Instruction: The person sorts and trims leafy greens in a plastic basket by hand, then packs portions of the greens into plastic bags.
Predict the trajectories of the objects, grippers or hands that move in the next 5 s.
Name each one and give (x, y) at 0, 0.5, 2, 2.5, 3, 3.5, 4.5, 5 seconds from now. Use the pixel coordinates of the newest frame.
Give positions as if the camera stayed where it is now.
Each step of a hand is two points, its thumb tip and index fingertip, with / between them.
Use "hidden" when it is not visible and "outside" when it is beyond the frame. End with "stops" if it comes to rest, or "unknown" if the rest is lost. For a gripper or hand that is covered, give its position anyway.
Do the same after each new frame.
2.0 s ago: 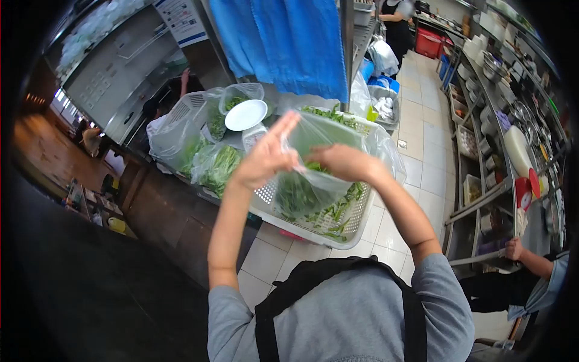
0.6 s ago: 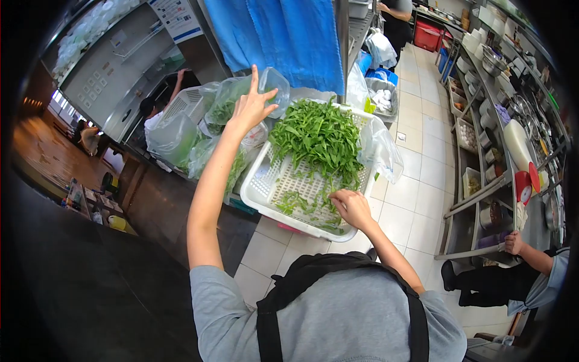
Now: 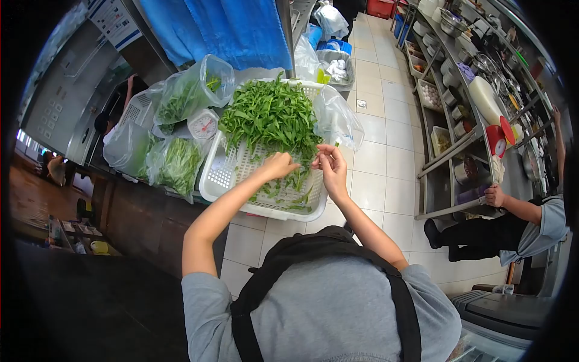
bunch of leafy green stems: hidden hidden (278, 136) (321, 130) (287, 160) (290, 169) (319, 160) (314, 152)
left hand: (295, 170)/(289, 170) (243, 192)/(243, 189) (262, 140)/(262, 138) (284, 161)/(279, 161) (253, 159)/(255, 168) (264, 181)/(263, 185) (295, 159)/(299, 158) (289, 141)/(291, 133)
right hand: (322, 154)/(319, 147) (295, 178)/(293, 179) (283, 147)/(287, 141) (317, 132)/(327, 136) (297, 151)/(297, 158) (293, 164)/(286, 160) (325, 152)/(317, 151) (321, 143)/(315, 142)

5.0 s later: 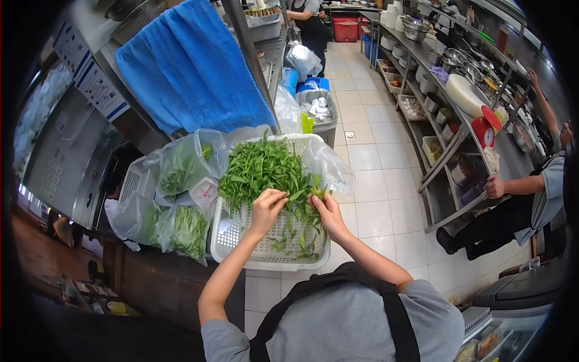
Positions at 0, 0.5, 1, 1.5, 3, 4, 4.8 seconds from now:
clear plastic bag of greens: (190, 161) (190, 161) (190, 161) (190, 161) (190, 161) (185, 154) (269, 205)
bunch of leafy green stems: (309, 206) (291, 236) (290, 237) (293, 235) (286, 215) (299, 218) (286, 163)
left hand: (285, 200)/(286, 192) (281, 230)/(283, 229) (289, 203)/(292, 198) (258, 204)/(259, 202) (272, 213)/(271, 208) (178, 149)/(162, 130) (247, 213)/(235, 172)
right hand: (314, 197)/(309, 197) (290, 228)/(289, 227) (292, 233)/(291, 230) (294, 223)/(287, 224) (282, 208)/(280, 201) (298, 196)/(292, 197) (297, 130)/(282, 127)

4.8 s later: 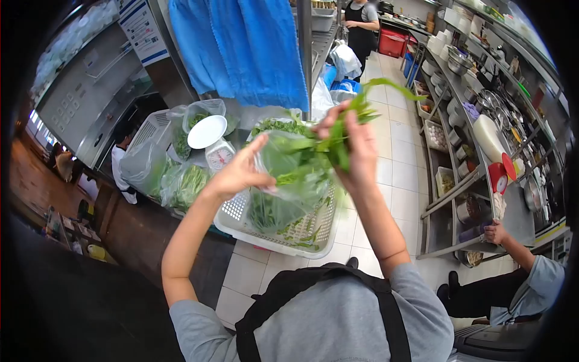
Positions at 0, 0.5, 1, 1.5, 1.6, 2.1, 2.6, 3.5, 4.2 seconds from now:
clear plastic bag of greens: (288, 184) (303, 197) (262, 174) (189, 107) (195, 111) (202, 123) (205, 125) (231, 192) (207, 212)
bunch of leafy green stems: (333, 140) (305, 196) hidden hidden hidden hidden hidden hidden hidden
left hand: (271, 183)/(268, 141) (280, 215)/(285, 154) (227, 163)/(229, 110) (180, 90)/(171, 68) (194, 100)/(182, 78) (235, 132)/(239, 106) (235, 128)/(230, 105) (182, 191)/(176, 151) (168, 239)/(146, 204)
right hand: (352, 114)/(339, 107) (266, 215)/(253, 201) (259, 170)/(245, 169) (297, 185)/(288, 178) (300, 194)/(291, 189) (295, 232)/(294, 225) (298, 234)/(301, 229) (263, 188)/(264, 189) (258, 144)/(261, 144)

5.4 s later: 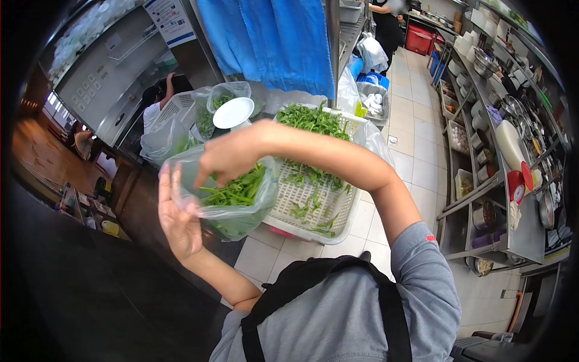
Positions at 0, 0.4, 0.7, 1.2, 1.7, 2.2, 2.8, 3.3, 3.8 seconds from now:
clear plastic bag of greens: (228, 195) (223, 187) (224, 184) (237, 180) (250, 202) (252, 183) (233, 92) (241, 93) (241, 98)
small handful of green leaves: hidden hidden (305, 189) (278, 70) (242, 190) hidden hidden hidden hidden
left hand: (192, 206)/(168, 166) (184, 207)/(164, 170) (189, 204)/(167, 166) (207, 200)/(182, 153) (229, 234)/(195, 171) (220, 203)/(198, 141) (195, 55)/(191, 34) (236, 93)/(234, 63) (254, 105)/(259, 85)
right hand: (220, 189)/(202, 188) (292, 177)/(291, 175) (301, 185)/(298, 182) (276, 83)/(273, 78) (252, 202)/(246, 208) (244, 185)/(245, 178) (281, 26)/(264, 10) (351, 149)/(342, 146) (318, 214)/(316, 210)

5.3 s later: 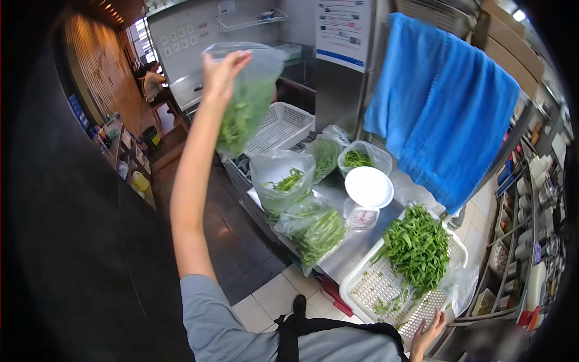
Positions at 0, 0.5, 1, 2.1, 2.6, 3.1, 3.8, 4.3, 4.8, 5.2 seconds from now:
clear plastic bag of greens: (244, 100) (288, 121) (319, 148) stops
empty clear plastic bag: (460, 288) (460, 288) (460, 288) (471, 297) (453, 303) (460, 303) (407, 303) (425, 300) (381, 252) (372, 261)
left hand: (241, 54)/(208, 54) (308, 113)/(284, 102) (326, 136)/(316, 122) (493, 318)/(510, 305) unknown
right hand: (426, 323)/(438, 311) (423, 321)/(436, 309) (425, 318)/(440, 308) (455, 322)/(459, 314) (417, 337)/(424, 329) (430, 340)/(440, 334) (431, 317)/(429, 310) (441, 304)/(446, 293) (452, 323)/(462, 304) (428, 257)/(446, 230)

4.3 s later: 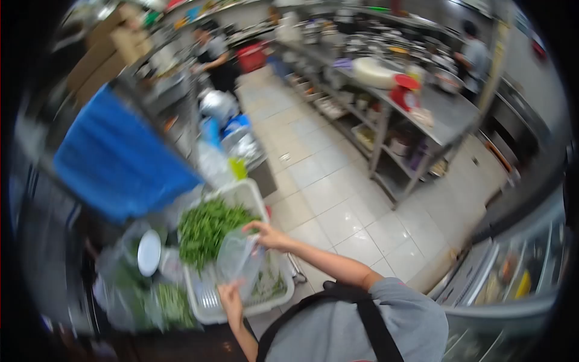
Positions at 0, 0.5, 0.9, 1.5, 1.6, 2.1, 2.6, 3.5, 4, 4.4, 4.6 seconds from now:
empty clear plastic bag: (240, 258) (182, 279) (177, 293) (179, 302) stops
pile of leafy greens: (210, 232) (210, 232) (210, 232) (228, 268) (225, 269) (208, 284) stops
left hand: (236, 287)/(239, 283) (200, 297)/(187, 305) (189, 313)/(182, 322) stops
right hand: (253, 243)/(245, 232) (232, 266)/(210, 253) (204, 239)/(196, 207) (244, 294)/(231, 276) (243, 294)/(223, 272) (219, 270)/(185, 254) (190, 233)/(195, 221) (178, 236)/(175, 232) (214, 272)/(209, 277) (228, 279)/(211, 271) (207, 270)/(196, 258)

